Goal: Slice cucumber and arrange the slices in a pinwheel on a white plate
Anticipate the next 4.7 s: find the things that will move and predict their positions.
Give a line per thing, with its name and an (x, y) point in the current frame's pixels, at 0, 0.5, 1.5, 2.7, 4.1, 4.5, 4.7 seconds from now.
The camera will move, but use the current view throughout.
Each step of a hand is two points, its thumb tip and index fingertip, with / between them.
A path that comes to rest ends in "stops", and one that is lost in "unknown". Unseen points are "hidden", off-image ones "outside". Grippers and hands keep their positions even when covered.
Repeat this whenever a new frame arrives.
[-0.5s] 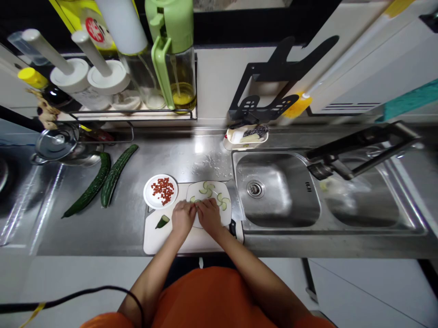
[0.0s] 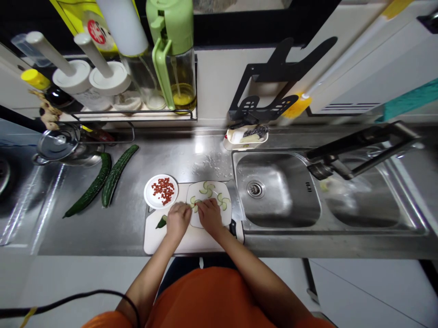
left hand: (189, 208)/(191, 209) (165, 208)/(165, 206) (161, 199)/(161, 201) (206, 189)/(207, 191) (156, 202)/(158, 202) (153, 198)/(153, 196) (151, 197)/(151, 194)
right hand: (200, 207)/(196, 204) (202, 207)/(197, 206) (204, 208)/(200, 206) (212, 196)/(209, 190) (210, 206)/(206, 203) (209, 208)/(204, 206) (209, 209)/(204, 206)

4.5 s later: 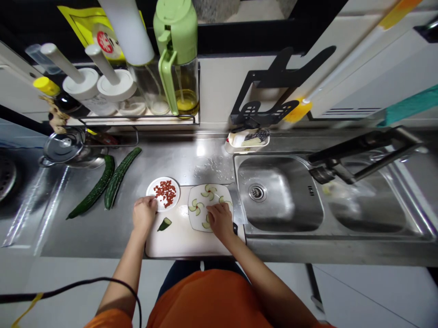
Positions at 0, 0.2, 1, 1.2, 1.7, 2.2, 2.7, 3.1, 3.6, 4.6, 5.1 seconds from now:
left hand: (155, 201)/(155, 198) (153, 200)/(153, 197) (184, 207)/(183, 207) (199, 211)/(199, 210) (211, 211)/(212, 212) (213, 211)/(216, 212) (223, 205)/(222, 209) (224, 205)/(223, 209) (224, 203)/(224, 206) (168, 205)/(169, 204) (156, 200)/(155, 198)
right hand: (211, 211)/(206, 209) (210, 212)/(206, 209) (206, 212)/(202, 209) (207, 211)/(203, 210) (215, 212)/(212, 212) (219, 212)/(217, 212) (232, 211)/(227, 209) (231, 212)/(226, 209) (230, 211)/(226, 208) (220, 215)/(215, 213) (216, 216)/(213, 216)

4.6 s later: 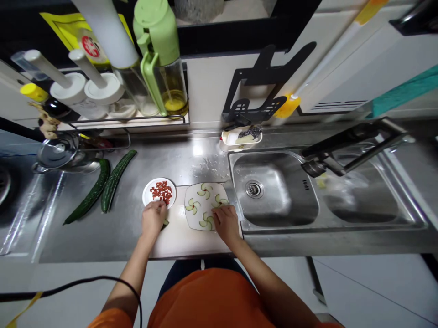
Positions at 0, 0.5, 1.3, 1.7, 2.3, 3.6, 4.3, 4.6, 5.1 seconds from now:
left hand: (164, 206)/(166, 205) (152, 201)/(152, 199) (175, 210)/(176, 210) (205, 222)/(206, 224) (205, 223)/(208, 224) (204, 223)/(207, 223) (187, 218)/(184, 210) (192, 220)/(188, 213) (193, 219)/(189, 212)
right hand: (215, 213)/(211, 211) (212, 214)/(209, 214) (214, 214)/(211, 214) (216, 219)/(214, 219) (213, 225)/(207, 222) (212, 225)/(207, 221) (232, 216)/(230, 208) (229, 214)/(228, 208) (229, 213)/(227, 208)

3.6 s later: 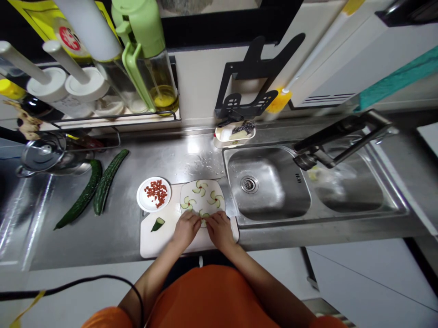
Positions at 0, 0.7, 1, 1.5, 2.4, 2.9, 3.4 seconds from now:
white plate with cucumber pinwheels: (203, 203) (203, 203) (203, 203) (202, 204) (194, 202) (191, 203) (191, 205)
left hand: (200, 220)/(203, 220) (183, 216)/(179, 208) (188, 217)/(184, 211) (189, 217)/(185, 210) (177, 219)/(175, 210) (171, 223)/(169, 212) (169, 225)/(169, 213)
right hand: (208, 221)/(203, 218) (227, 212)/(226, 204) (225, 210)/(224, 204) (224, 209)/(223, 205) (219, 206)/(217, 204) (212, 209)/(218, 202) (206, 215)/(213, 199)

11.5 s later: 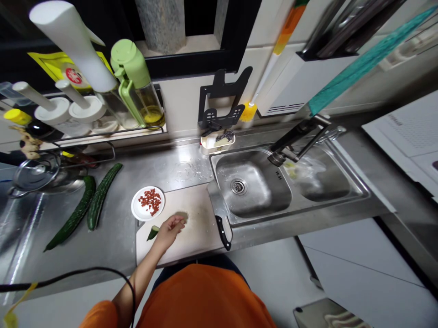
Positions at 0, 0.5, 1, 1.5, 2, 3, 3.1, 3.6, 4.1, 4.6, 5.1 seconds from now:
empty white square plate: hidden hidden hidden (201, 183) (186, 170) stops
short cut cucumber piece: (153, 233) (153, 233) (153, 233) hidden hidden hidden hidden (151, 231) (176, 222) (186, 216) (187, 215)
kitchen knife with black handle: (218, 213) (218, 213) (218, 213) (218, 213) (218, 213) (218, 213) (218, 213) (216, 206) (219, 205) (198, 215) (197, 215)
left hand: (185, 221)/(184, 219) (185, 221)/(184, 219) (177, 223)/(177, 222) (169, 222)/(171, 221) (169, 220)/(170, 220) (165, 222)/(167, 222) (160, 224)/(162, 223) (157, 236)/(150, 230) (179, 226)/(177, 218) (190, 219)/(188, 212) (188, 223)/(188, 216)

